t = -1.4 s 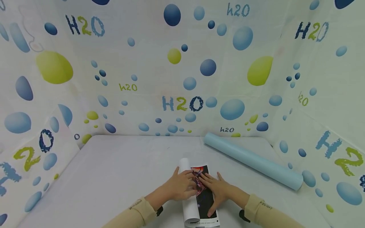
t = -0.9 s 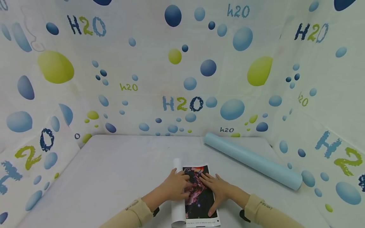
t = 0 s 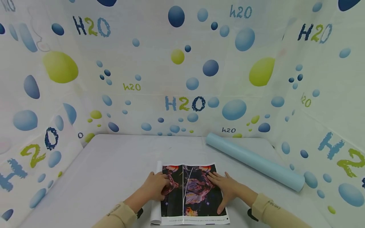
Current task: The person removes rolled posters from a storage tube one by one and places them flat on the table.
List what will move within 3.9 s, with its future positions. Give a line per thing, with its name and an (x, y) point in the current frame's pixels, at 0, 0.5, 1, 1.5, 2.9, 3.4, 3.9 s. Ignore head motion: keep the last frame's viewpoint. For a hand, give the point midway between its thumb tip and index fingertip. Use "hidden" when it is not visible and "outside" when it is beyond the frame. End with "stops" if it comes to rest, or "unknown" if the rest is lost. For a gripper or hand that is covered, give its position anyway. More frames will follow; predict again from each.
left hand: (161, 193) (151, 191) (149, 192) (148, 193) unknown

